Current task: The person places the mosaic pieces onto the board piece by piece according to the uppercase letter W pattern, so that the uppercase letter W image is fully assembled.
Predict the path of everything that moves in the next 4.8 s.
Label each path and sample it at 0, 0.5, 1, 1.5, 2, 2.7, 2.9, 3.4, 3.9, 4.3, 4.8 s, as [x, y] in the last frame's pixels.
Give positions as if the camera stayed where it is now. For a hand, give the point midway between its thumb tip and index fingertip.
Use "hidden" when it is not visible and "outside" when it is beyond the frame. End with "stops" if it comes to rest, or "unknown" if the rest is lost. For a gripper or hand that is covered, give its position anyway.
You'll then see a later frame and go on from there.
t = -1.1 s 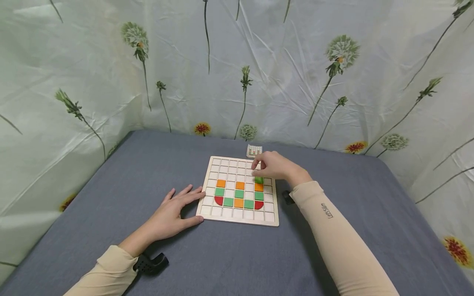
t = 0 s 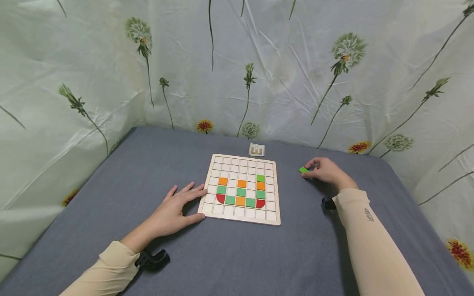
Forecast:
lime green square mosaic tile: [303, 170] [303, 170] [304, 171] [304, 170] [304, 170] [288, 160] [271, 158] [240, 164] [226, 170] stops
right hand: [303, 174] [304, 175] [305, 175] [305, 174] [305, 174] [288, 163] [271, 162] [239, 168] [225, 173] stops

